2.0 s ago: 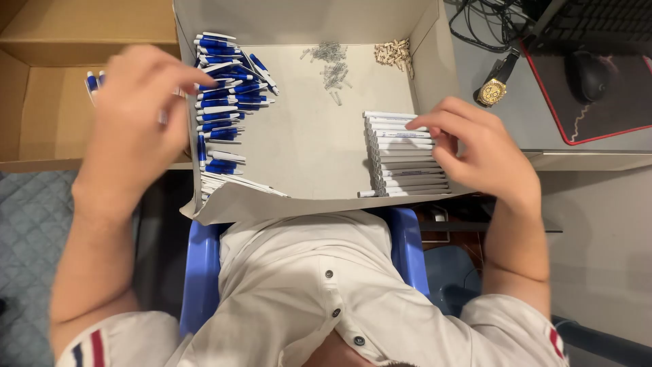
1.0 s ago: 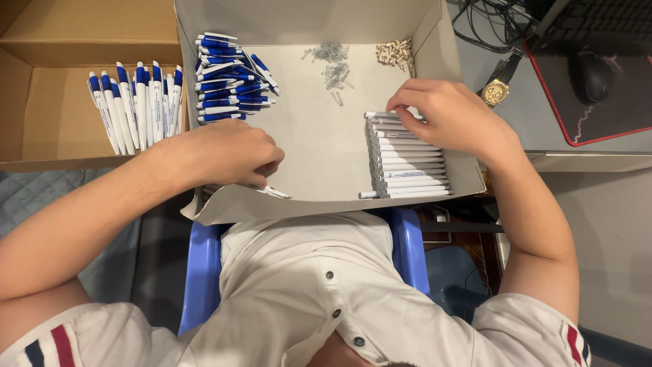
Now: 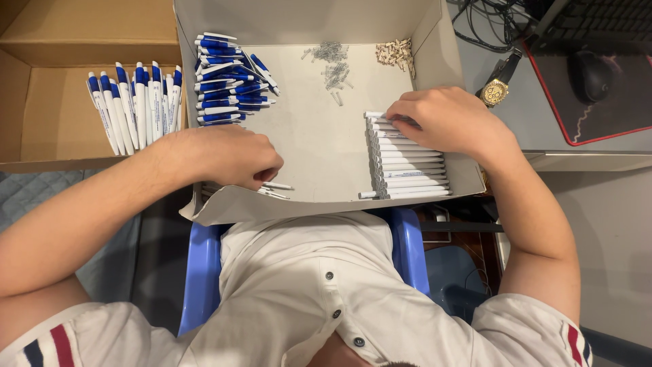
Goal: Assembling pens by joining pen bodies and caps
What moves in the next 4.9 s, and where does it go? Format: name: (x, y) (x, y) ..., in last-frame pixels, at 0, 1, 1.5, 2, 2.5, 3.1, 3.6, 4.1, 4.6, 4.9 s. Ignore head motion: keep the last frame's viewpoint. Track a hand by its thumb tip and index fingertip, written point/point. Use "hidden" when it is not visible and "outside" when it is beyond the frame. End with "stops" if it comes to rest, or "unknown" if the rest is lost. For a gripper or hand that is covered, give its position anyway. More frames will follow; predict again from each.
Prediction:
white pen barrel: (381, 114) (381, 114) (383, 112) (382, 113) (383, 111) (386, 105) (386, 96) (390, 92) (396, 94) (395, 145)
thin white ink refill: (273, 185) (311, 64) (311, 78) (312, 83) (316, 88) (316, 91) (316, 86) (314, 73) (338, 125) (349, 169)
left hand: (253, 182)/(252, 184) (295, 66)/(292, 58) (298, 75)/(288, 77) (301, 80)/(293, 74) (300, 80)/(307, 63) (300, 80)/(301, 76) (289, 78)/(297, 76) (293, 68)/(290, 61) (319, 104)/(314, 106) (317, 129)/(334, 140)
right hand: (397, 125)/(395, 121) (401, 123)/(391, 119) (402, 118)/(391, 119) (402, 119)/(394, 119) (415, 119)/(395, 117) (419, 119)/(396, 115) (405, 117)/(396, 113) (415, 98)/(398, 95) (398, 112)/(393, 96) (374, 150)/(363, 142)

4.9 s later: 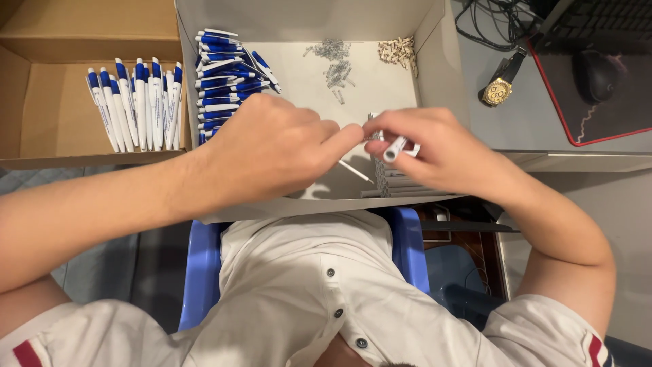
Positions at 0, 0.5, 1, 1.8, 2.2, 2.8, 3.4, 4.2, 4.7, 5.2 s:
white pen barrel: (397, 148) (408, 167) (410, 187) (413, 195) (422, 190) (424, 190) (412, 194) (405, 196) (387, 173) (366, 163)
thin white ink refill: (349, 168) (367, 154) (365, 163) (360, 165) (357, 167) (356, 165) (361, 166) (346, 166) (337, 166) (340, 165)
small metal spring: hidden hidden hidden (367, 165) (371, 165) (373, 162) (368, 166) (354, 166) (345, 166) (346, 164)
left hand: (317, 127)/(334, 138) (321, 140)/(327, 150) (292, 153)/(350, 152) (298, 162)/(338, 158) (291, 162)/(335, 161) (298, 161)/(332, 159) (305, 161)/(340, 159) (352, 176)/(348, 163) (322, 162)/(308, 164) (322, 164)/(315, 159)
right hand: (375, 148)/(364, 140) (382, 151)/(391, 160) (379, 164)/(372, 165) (377, 170)/(376, 170) (383, 165)/(382, 166) (384, 163)/(384, 161) (374, 167)/(374, 165) (367, 172)/(372, 169) (366, 187)/(351, 141) (372, 167)/(347, 145)

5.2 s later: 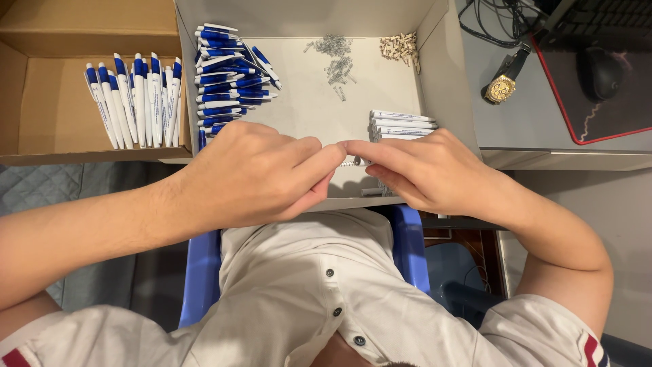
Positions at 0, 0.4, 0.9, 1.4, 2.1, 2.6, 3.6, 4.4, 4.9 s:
white pen barrel: (369, 162) (360, 164) (360, 169) (357, 167) (346, 154) (329, 156) (329, 164) (336, 157) (336, 160)
left hand: (325, 163)/(318, 158) (329, 170)/(326, 161) (333, 151)/(321, 170) (329, 161)/(310, 166) (333, 140)/(306, 153) (323, 141)/(313, 142) (313, 144)/(341, 145) (336, 157)/(335, 156) (326, 160)/(330, 162)
right hand: (374, 167)/(350, 144) (365, 170)/(347, 152) (356, 177)/(370, 167) (383, 81)/(390, 83) (408, 65)/(414, 65) (415, 66)/(409, 75) (401, 65)/(412, 67) (350, 144)/(348, 139) (338, 155)/(342, 157)

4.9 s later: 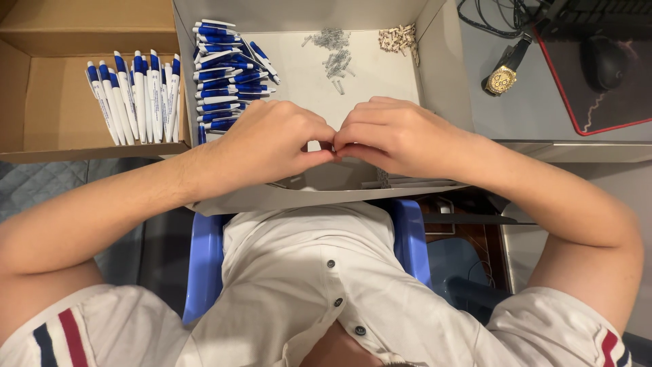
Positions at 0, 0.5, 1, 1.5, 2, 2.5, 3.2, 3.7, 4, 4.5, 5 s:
white pen barrel: (334, 152) (333, 151) (333, 151) (334, 149) (334, 149) (335, 153) (337, 155) (337, 153) (335, 153) (366, 142) (383, 142)
blue pen cap with white clip: (268, 68) (268, 68) (268, 68) (268, 68) (268, 68) (268, 68) (274, 74) (281, 71) (285, 72) (287, 65) (293, 63)
left hand: (325, 153)/(329, 155) (326, 155)/(325, 152) (209, 97)/(195, 97) (181, 83)/(168, 88) (241, 60)/(234, 61) (245, 49)/(256, 54) (256, 55)/(257, 58) (253, 51)/(259, 58) (266, 67)/(263, 62) (265, 55)/(262, 53) (272, 56)/(281, 57)
right hand: (336, 147)/(340, 149) (335, 147)/(340, 149) (341, 151)/(336, 142) (342, 148)/(330, 136) (341, 146)/(338, 140) (341, 149)/(338, 144) (342, 151)/(346, 143) (343, 148)/(343, 141) (342, 146)/(341, 139) (350, 139)/(342, 137) (360, 128)/(338, 124)

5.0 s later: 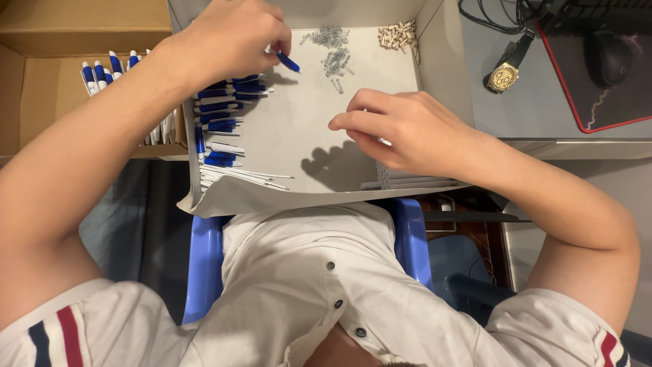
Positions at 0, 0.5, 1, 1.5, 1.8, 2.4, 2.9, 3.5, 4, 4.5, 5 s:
white pen barrel: (382, 141) (383, 132) (383, 123) (377, 134) (376, 135) (376, 137) (373, 140) (372, 142) (382, 142) (372, 144) (370, 148)
blue pen cap with white clip: (288, 62) (313, 101) (323, 113) (331, 133) (331, 134) (332, 136) (334, 141) (338, 145) (328, 137) (307, 148) (308, 155)
left hand: (269, 54)/(278, 54) (311, 101)/(319, 101) (321, 122)/(336, 105) (328, 145)/(339, 124) (329, 145)/(339, 126) (331, 146)/(336, 128) (332, 150)/(330, 140) (335, 146)/(326, 145) (326, 142)/(329, 132) (308, 157)/(319, 138) (315, 162)/(323, 142)
right hand: (358, 127)/(336, 123) (356, 123)/(333, 117) (347, 128)/(342, 122) (350, 135)/(343, 129) (350, 139)/(345, 134) (345, 145)/(345, 130) (344, 153)/(355, 126) (348, 148)/(361, 132) (360, 154)/(360, 124) (395, 145)/(390, 135) (404, 136)/(391, 147)

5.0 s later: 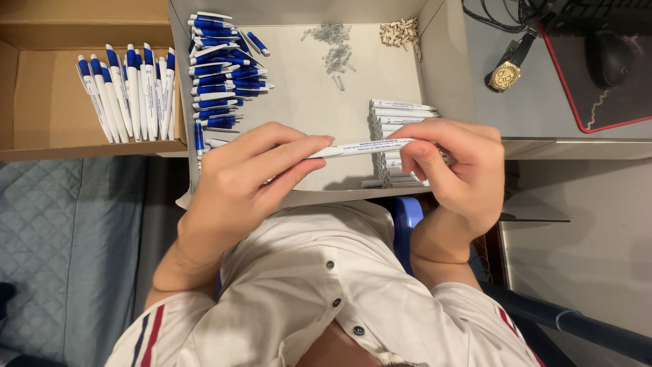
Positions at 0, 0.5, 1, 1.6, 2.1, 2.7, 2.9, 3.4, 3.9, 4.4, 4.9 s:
white pen barrel: (375, 147) (362, 138) (367, 141) (362, 147) (365, 150) (371, 146) (371, 149) (373, 159) (379, 152) stops
blue pen cap with white clip: (316, 154) (285, 150) (293, 155) (293, 156) (294, 158) (297, 159) (297, 162) (304, 166) (305, 157) stops
left hand: (319, 160)/(328, 141) (298, 149)/(303, 142) (309, 158)/(313, 140) (314, 159)/(317, 140) (317, 164)/(319, 141) (320, 166)/(322, 151) (321, 169)/(322, 151) (326, 176)/(325, 155) (324, 173)/(321, 147) (306, 156)/(314, 145) (311, 159)/(313, 145)
right hand: (410, 134)/(396, 145) (393, 146)/(403, 115) (411, 131)/(403, 131) (417, 129)/(414, 166) (424, 132)/(411, 172) (400, 137)/(395, 134) (404, 144)/(396, 145) (416, 145)/(423, 180) (417, 149)/(411, 166) (412, 141)/(405, 146) (411, 141)/(408, 158)

